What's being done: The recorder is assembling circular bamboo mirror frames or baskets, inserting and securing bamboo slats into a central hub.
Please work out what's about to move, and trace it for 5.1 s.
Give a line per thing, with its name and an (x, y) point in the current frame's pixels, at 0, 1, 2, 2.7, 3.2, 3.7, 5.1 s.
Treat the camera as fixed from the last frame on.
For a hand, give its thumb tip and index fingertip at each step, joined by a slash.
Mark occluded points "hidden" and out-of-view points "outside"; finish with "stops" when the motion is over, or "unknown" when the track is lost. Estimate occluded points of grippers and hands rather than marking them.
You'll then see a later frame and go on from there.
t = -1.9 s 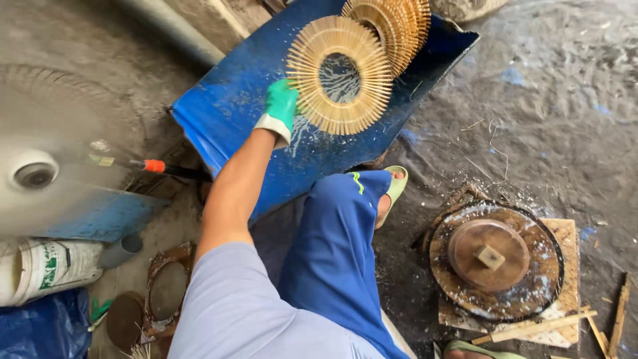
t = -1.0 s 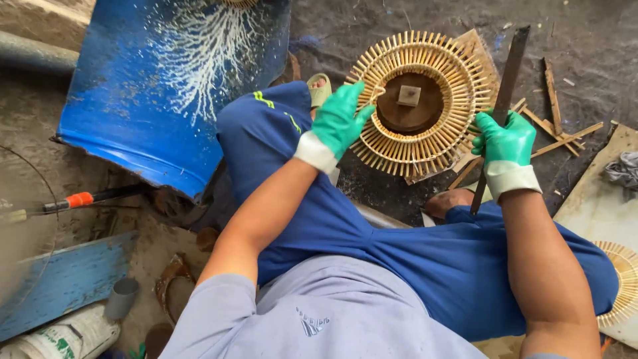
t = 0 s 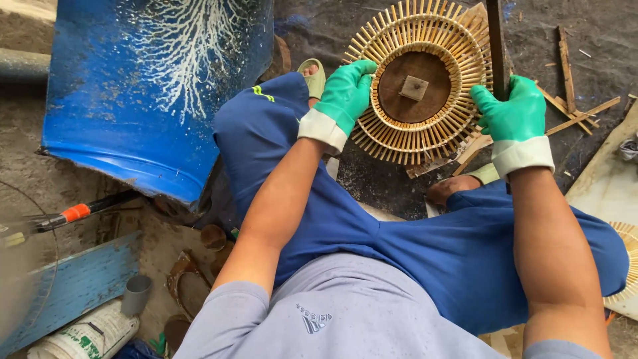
round slatted bamboo frame: (419, 83) (427, 88) (428, 102) (431, 91) (431, 94) (432, 105) (427, 91)
long flat dark metal blade: (499, 70) (504, 84) hidden (507, 76) (497, 120) (502, 116) (464, 188)
round wooden turntable mould: (414, 89) (455, 91) (444, 119) (469, 94) (464, 114) (476, 131) (436, 111)
left hand: (369, 75)/(372, 66) (428, 129)/(441, 80) (422, 136)/(446, 93) (435, 128)/(452, 73) (430, 128)/(463, 80) (410, 132)/(462, 108) (412, 122)/(427, 71)
right hand: (475, 88)/(487, 92) (466, 97)/(487, 94) (474, 111)/(488, 121) (467, 88)/(506, 81) (477, 103)/(475, 105) (482, 104)/(481, 107) (477, 176)/(467, 162)

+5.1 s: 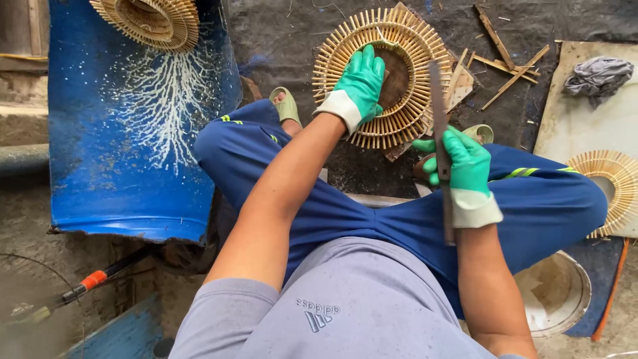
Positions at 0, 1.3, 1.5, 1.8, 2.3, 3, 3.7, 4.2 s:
long flat dark metal blade: (442, 150) (445, 159) (446, 163) (433, 155) (442, 176) (441, 156) (455, 172) (436, 156)
left hand: (379, 110)/(377, 61) (377, 97)/(363, 58) (377, 80)/(367, 53) (384, 99)/(374, 58) (381, 100)/(374, 57) (386, 107)/(392, 59) (365, 102)/(394, 68) (382, 108)/(373, 58)
right hand: (449, 134)/(437, 126) (452, 145)/(437, 150) (455, 148)/(437, 156) (435, 134)/(421, 141) (445, 155)/(431, 157) (446, 137)/(433, 139) (462, 154)/(444, 157) (442, 139)/(429, 136)

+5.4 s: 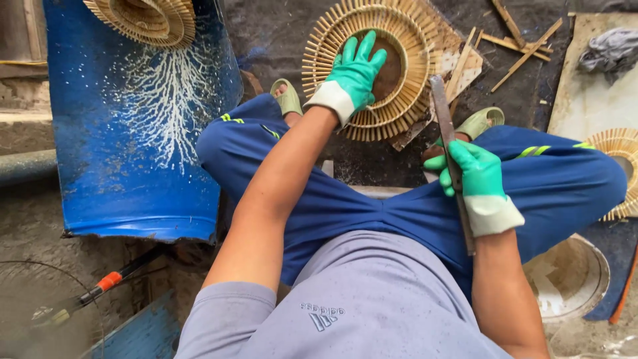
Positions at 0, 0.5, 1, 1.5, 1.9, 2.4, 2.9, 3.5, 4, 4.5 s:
round slatted bamboo frame: (372, 68) (375, 66) (372, 69) (376, 68) (376, 68) (375, 65) (383, 64) (381, 59) (384, 69) (390, 66)
long flat dark metal blade: (453, 163) (438, 133) (451, 157) (436, 139) (443, 138) (444, 136) (450, 131) (456, 140) (458, 171) (470, 182)
round wooden turntable mould: (371, 70) (374, 69) (372, 71) (375, 71) (376, 71) (374, 68) (381, 67) (379, 62) (381, 72) (388, 69)
left hand: (369, 100)/(384, 51) (383, 98)/(378, 45) (375, 99)/(380, 48) (383, 99)/(375, 42) (378, 99)/(380, 47) (377, 72)/(388, 50) (374, 79)/(381, 39) (374, 74)/(378, 40) (368, 79)/(387, 49) (384, 105)/(397, 56)
right hand: (453, 143)/(439, 157) (443, 118)/(431, 123) (460, 142)/(444, 148) (440, 121)/(426, 133) (448, 121)/(437, 120) (442, 119)/(432, 117) (448, 116)/(438, 112) (461, 127)/(447, 130) (461, 148)/(447, 147) (461, 148)/(445, 148)

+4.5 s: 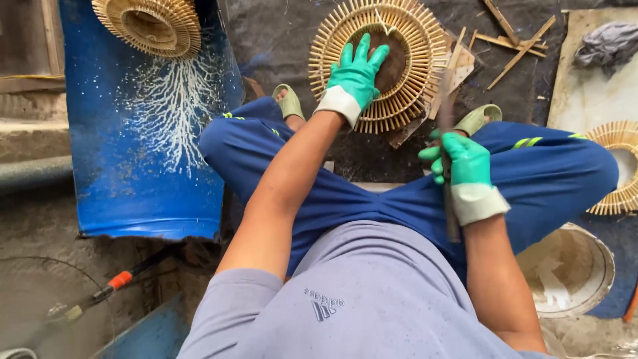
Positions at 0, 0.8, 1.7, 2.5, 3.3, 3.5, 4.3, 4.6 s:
round slatted bamboo frame: (377, 62) (370, 72) (364, 74) (377, 81) (361, 78) (357, 80) stops
long flat dark metal blade: (448, 160) (439, 164) (428, 139) (448, 77) (419, 66) stops
round wooden turntable mould: (376, 65) (367, 73) (362, 76) (366, 88) (366, 88) (366, 88) (358, 87) (356, 88)
left hand: (374, 100)/(383, 51) (374, 102)/(365, 49) (361, 104)/(354, 59) (327, 96)/(327, 79) (341, 89)/(323, 61) (354, 110)/(331, 75) (359, 127)/(357, 120) (353, 131)/(353, 119)
right hand: (448, 136)/(434, 137) (440, 143)/(427, 147) (426, 123)/(414, 129) (444, 78)/(452, 64) (369, 41)/(391, 49) (385, 36)/(406, 52) (402, 61)/(420, 70) (403, 65)/(422, 77)

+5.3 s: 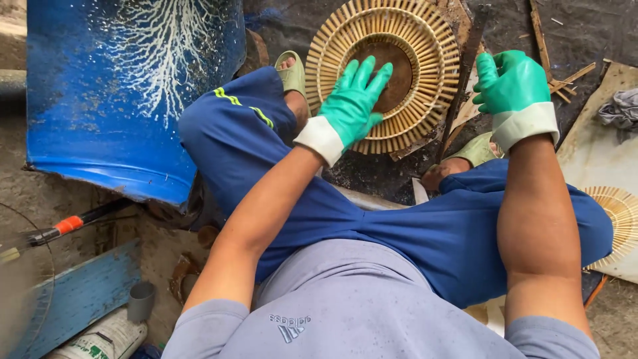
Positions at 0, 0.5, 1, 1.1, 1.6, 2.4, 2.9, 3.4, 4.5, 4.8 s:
round slatted bamboo frame: (383, 75) (379, 71) (387, 72) (391, 73) (407, 60) (398, 66) (398, 63) (407, 71) (404, 76) (396, 75)
long flat dark metal blade: (461, 85) (456, 89) (465, 94) (470, 98) (549, 156) (612, 259) (548, 271) (496, 239) (472, 198) (466, 195)
round wooden turntable mould: (379, 79) (375, 75) (379, 78) (383, 79) (394, 62) (388, 67) (394, 64) (404, 72) (401, 77) (393, 77)
left hand: (387, 117)/(384, 62) (381, 90)/(386, 51) (351, 67)/(341, 60) (348, 59)/(342, 58) (366, 30)/(357, 31) (367, 32)/(359, 18) (399, 97)/(405, 32) (397, 102)/(429, 51) (405, 111)/(398, 52) (397, 115)/(394, 54)
right hand: (480, 57)/(484, 71) (448, 96)/(470, 96) (460, 101)/(467, 103) (469, 102)/(470, 105) (584, 143)/(537, 135) outside/(612, 219) (474, 206)/(483, 190) (451, 180)/(460, 168) (488, 175)/(469, 160) (479, 167)/(461, 156)

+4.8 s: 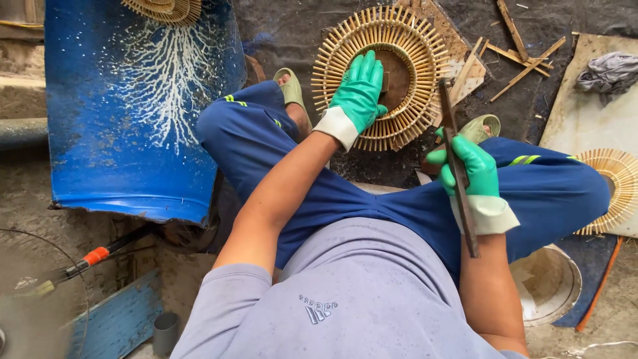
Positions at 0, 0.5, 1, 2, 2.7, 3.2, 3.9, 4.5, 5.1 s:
round slatted bamboo frame: (380, 78) (381, 74) (384, 74) (394, 20) (377, 61) (377, 61) (373, 72) (370, 65) (371, 63)
long flat dark metal blade: (458, 168) (486, 102) (482, 78) (494, 75) (450, 66) (453, 78) (490, 144) (445, 157) (442, 156)
round wooden turntable mould: (378, 81) (379, 80) (380, 72) (380, 72) (380, 72) (374, 68) (369, 77) (368, 70) (369, 67)
left hand: (385, 114)/(376, 60) (328, 77)/(325, 63) (358, 91)/(339, 62) (311, 26)/outside (324, 77)/(322, 63) (376, 89)/(366, 34) (390, 106)/(390, 45) (378, 102)/(396, 40) (371, 87)/(400, 41)
right hand: (465, 141)/(448, 136) (491, 84)/(486, 73) (470, 76)/(476, 64) (500, 54)/(478, 59) (428, 63)/(433, 66) (432, 74)/(440, 77) (505, 117)/(499, 107) (451, 141)/(448, 128) (447, 140)/(445, 127)

